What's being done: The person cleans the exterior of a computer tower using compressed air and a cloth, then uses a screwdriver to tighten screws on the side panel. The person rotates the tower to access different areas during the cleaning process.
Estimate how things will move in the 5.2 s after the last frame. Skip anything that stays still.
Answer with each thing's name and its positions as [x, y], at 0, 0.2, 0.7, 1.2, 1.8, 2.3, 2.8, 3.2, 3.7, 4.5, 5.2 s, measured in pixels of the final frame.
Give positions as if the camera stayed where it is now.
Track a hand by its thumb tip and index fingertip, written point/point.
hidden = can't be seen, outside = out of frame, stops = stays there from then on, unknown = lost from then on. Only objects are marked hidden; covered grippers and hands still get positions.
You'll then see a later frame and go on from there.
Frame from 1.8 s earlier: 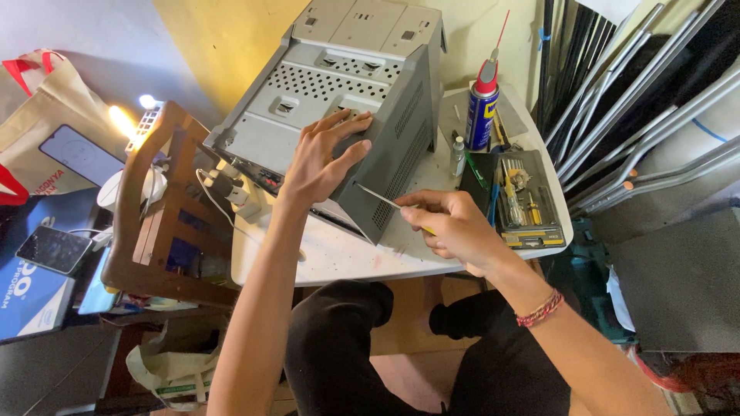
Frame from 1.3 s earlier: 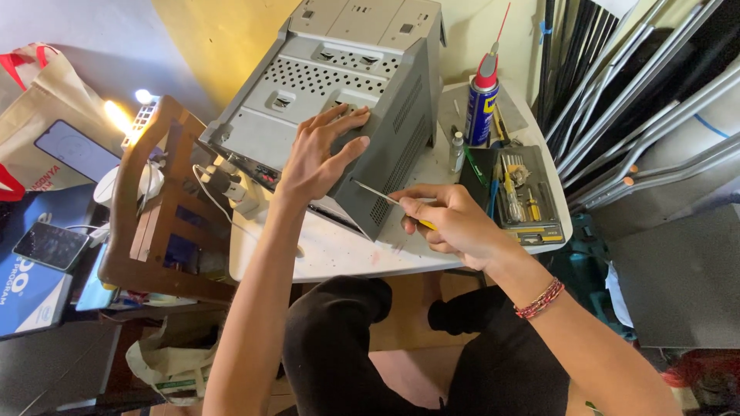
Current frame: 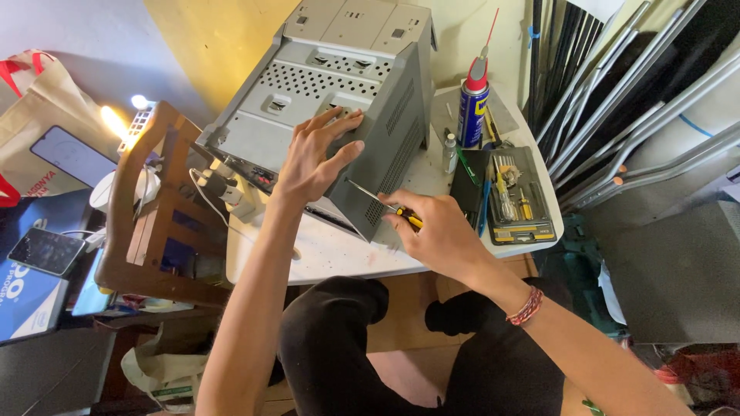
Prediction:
right hand: [387, 220]/[381, 202] [388, 222]/[381, 199] [389, 223]/[379, 198] [392, 211]/[380, 193] [391, 209]/[387, 201] [392, 209]/[388, 202] [399, 206]/[391, 202] [399, 202]/[393, 199] [397, 203]/[395, 197] [399, 204]/[394, 200] [388, 219]/[387, 206]

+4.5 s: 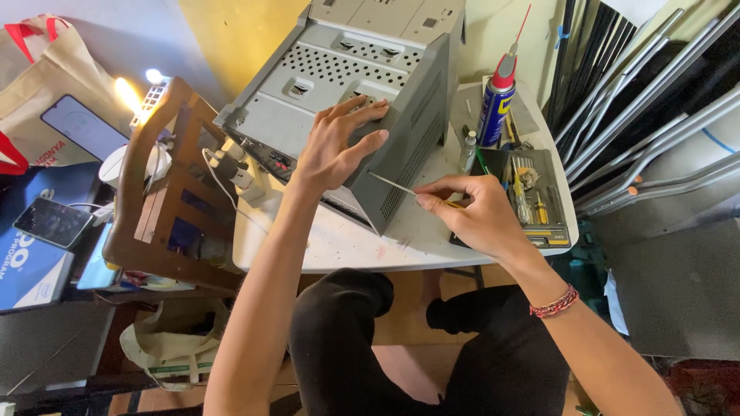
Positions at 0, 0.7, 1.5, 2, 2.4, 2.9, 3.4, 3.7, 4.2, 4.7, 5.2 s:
right hand: [423, 200]/[417, 194] [412, 214]/[412, 200] [421, 200]/[412, 198] [418, 203]/[409, 201] [419, 201]/[410, 200] [415, 194]/[405, 198] [405, 208]/[404, 194] [417, 190]/[406, 198] stops

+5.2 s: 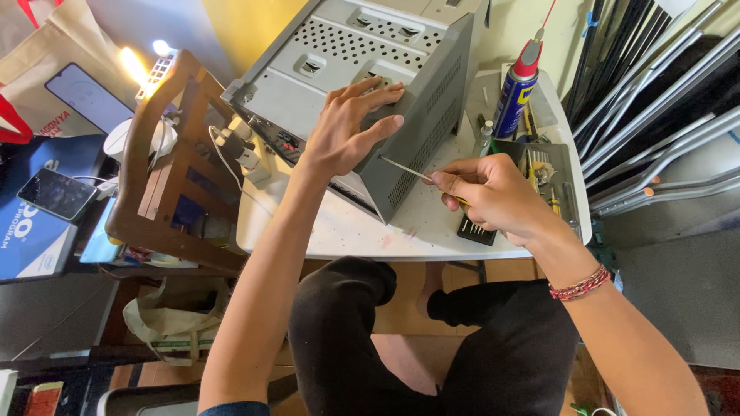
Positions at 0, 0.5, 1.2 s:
right hand: [436, 176]/[429, 189] [432, 178]/[426, 192] [422, 191]/[420, 191]

